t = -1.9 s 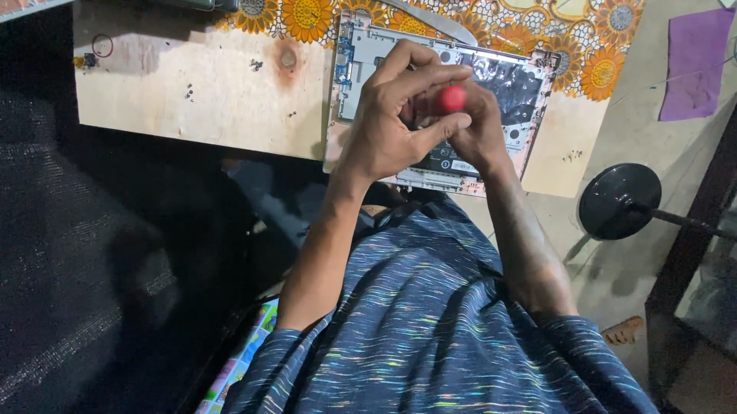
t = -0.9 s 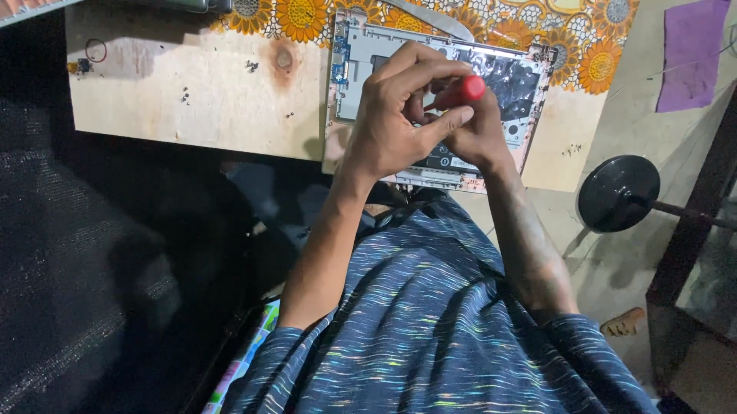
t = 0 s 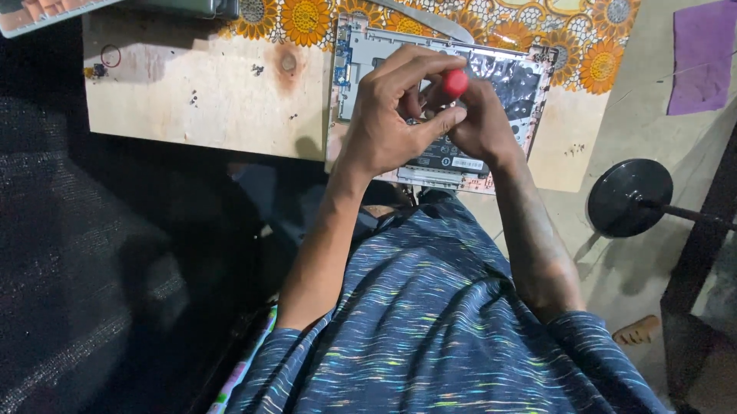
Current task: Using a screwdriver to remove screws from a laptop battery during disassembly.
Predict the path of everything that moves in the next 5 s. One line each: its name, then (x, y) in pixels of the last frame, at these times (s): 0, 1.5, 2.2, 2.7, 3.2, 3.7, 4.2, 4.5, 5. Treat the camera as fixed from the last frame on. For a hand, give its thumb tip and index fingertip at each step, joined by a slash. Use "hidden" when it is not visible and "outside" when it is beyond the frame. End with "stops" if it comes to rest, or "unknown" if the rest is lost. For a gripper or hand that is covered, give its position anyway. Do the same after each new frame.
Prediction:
red-handled screwdriver: (449, 89) (439, 94) (435, 94) (456, 92) (471, 93) (488, 94) (487, 95) (497, 95) (492, 44)
left hand: (464, 112)/(460, 62) (457, 115)/(455, 68) (458, 113)/(453, 63) (418, 112)/(427, 63) (408, 121)/(420, 103) (313, 129)/(313, 124) (286, 128)/(290, 120) (291, 121)/(293, 116) (298, 120)/(300, 114)
right hand: (443, 116)/(427, 109) (427, 112)/(423, 100) (425, 116)/(421, 82) (426, 109)/(423, 101) (427, 107)/(424, 101) (427, 110)/(429, 100) (426, 112)/(430, 103) (439, 97)/(443, 90) (444, 55)/(445, 47)

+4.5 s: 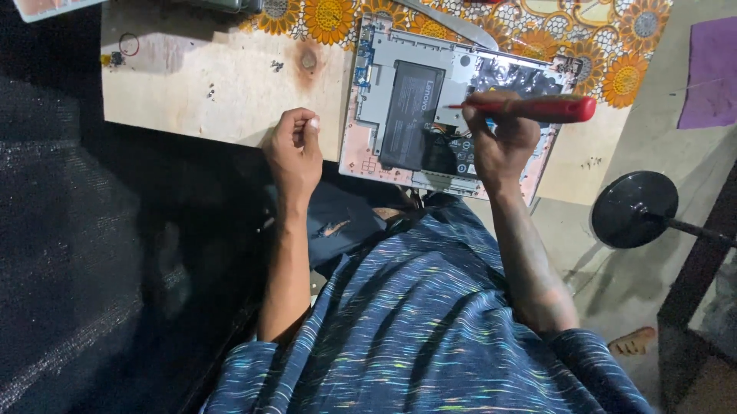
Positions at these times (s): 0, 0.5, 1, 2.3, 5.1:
red-handled screwdriver: (524, 108) (521, 55) (517, 31) (496, 24) (499, 25)
right hand: (464, 107)/(468, 100) (470, 64)/(472, 56) (474, 34)/(472, 33) (464, 32)/(470, 32) (484, 50)/(463, 38)

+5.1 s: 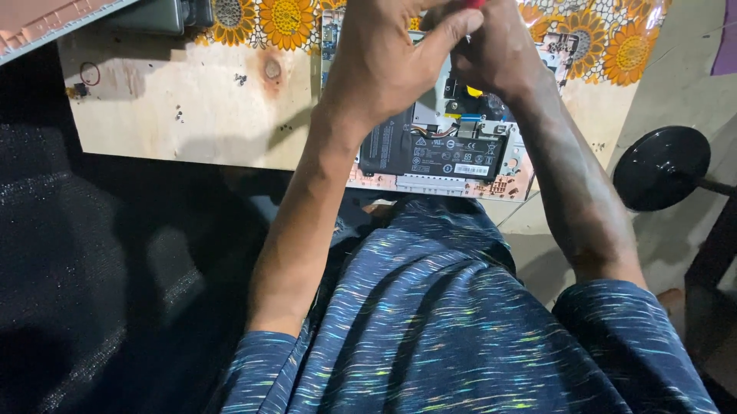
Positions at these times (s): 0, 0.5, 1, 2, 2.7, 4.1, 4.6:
red-handled screwdriver: (472, 6) (460, 4) (446, 1) (463, 7) outside outside outside
right hand: (458, 35)/(432, 24) (452, 35)/(438, 27) (428, 17)/(435, 1) (431, 19)/(434, 13) (419, 21)/(432, 13) (433, 18)/(440, 12) (445, 16)/(445, 6)

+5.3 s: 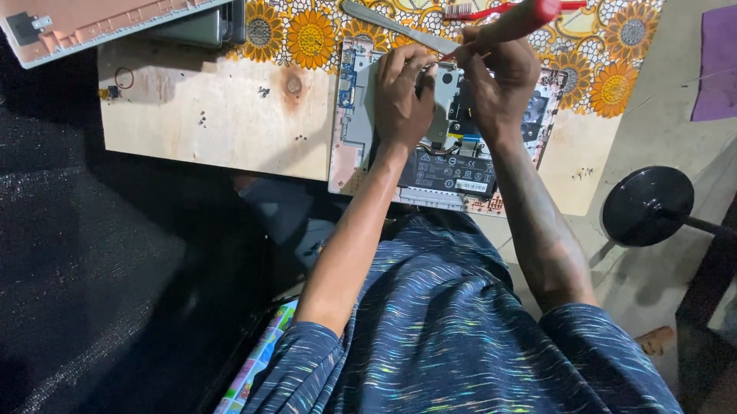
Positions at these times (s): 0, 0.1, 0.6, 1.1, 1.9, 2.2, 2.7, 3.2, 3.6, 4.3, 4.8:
red-handled screwdriver: (507, 29) (518, 31) (513, 74) (469, 81) (403, 27) (388, 24) (335, 31) (365, 16) (360, 3) (350, 17) (354, 21)
left hand: (430, 70)/(430, 58) (429, 71)/(428, 55) (301, 140)/(298, 127) (282, 147)/(285, 137) (286, 142)/(290, 133) (285, 142)/(288, 133) (272, 147)/(277, 132) (309, 40)/(300, 2) (369, 10)/outside (366, 32)/outside (374, 31)/outside
right hand: (466, 46)/(466, 38) (475, 48)/(476, 39) (468, 88)/(472, 77) (436, 93)/(435, 86) (376, 45)/(374, 42) (369, 47)/(368, 42) (347, 48)/(348, 51) (354, 49)/(353, 46) (363, 46)/(366, 44) (346, 48)/(340, 30) (350, 47)/(347, 43)

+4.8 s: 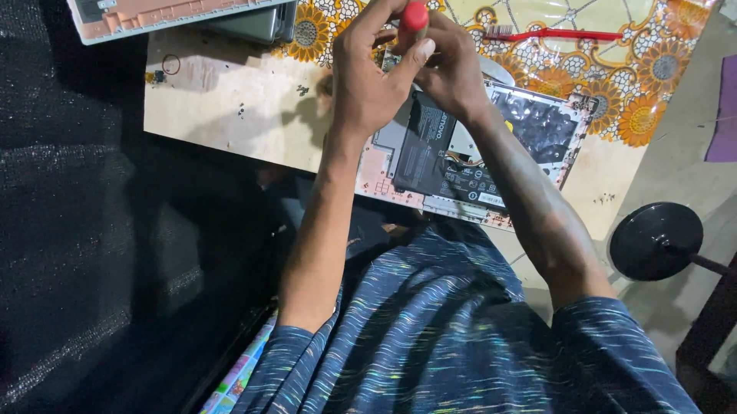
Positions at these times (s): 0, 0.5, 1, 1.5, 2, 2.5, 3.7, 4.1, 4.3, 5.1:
red-handled screwdriver: (409, 30) (412, 23) (393, 30) (400, 29) (402, 40) (408, 28) (432, 25) (463, 23) (477, 27) (530, 108)
left hand: (429, 41)/(420, 2) (427, 42)/outside (421, 40)/outside (421, 34)/(414, 0) (427, 44)/(420, 10) (425, 36)/(418, 4) (409, 49)/(408, 5) (378, 75)/(385, 63) (382, 83)/(391, 79) (310, 137)/(312, 133)
right hand: (399, 55)/(396, 51) (410, 55)/(392, 44) (398, 63)/(395, 54) (388, 60)/(392, 53) (404, 58)/(399, 60) (403, 59)/(396, 46) (404, 53)/(399, 52) (411, 51)/(416, 43) (418, 55)/(421, 50) (463, 125)/(465, 117)

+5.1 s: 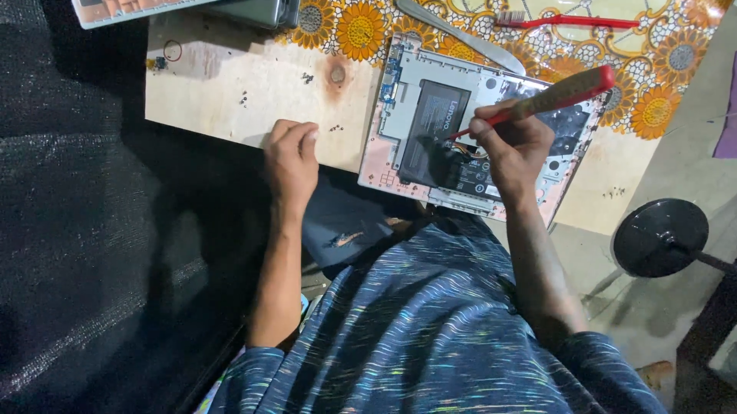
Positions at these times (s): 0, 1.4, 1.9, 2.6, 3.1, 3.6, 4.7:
red-handled screwdriver: (541, 101) (462, 165) (454, 166) (410, 162) (393, 165) (385, 184) (396, 167)
left hand: (314, 130)/(317, 126) (329, 136)/(330, 132) (322, 147)/(326, 137) (391, 175)/(392, 171) (392, 170)/(391, 172) stops
right hand: (472, 118)/(475, 110) (420, 187)/(423, 178) (415, 177)/(414, 171) (394, 174)/(394, 174) (388, 179)/(395, 181) (398, 183)/(381, 184) (390, 177)/(385, 174)

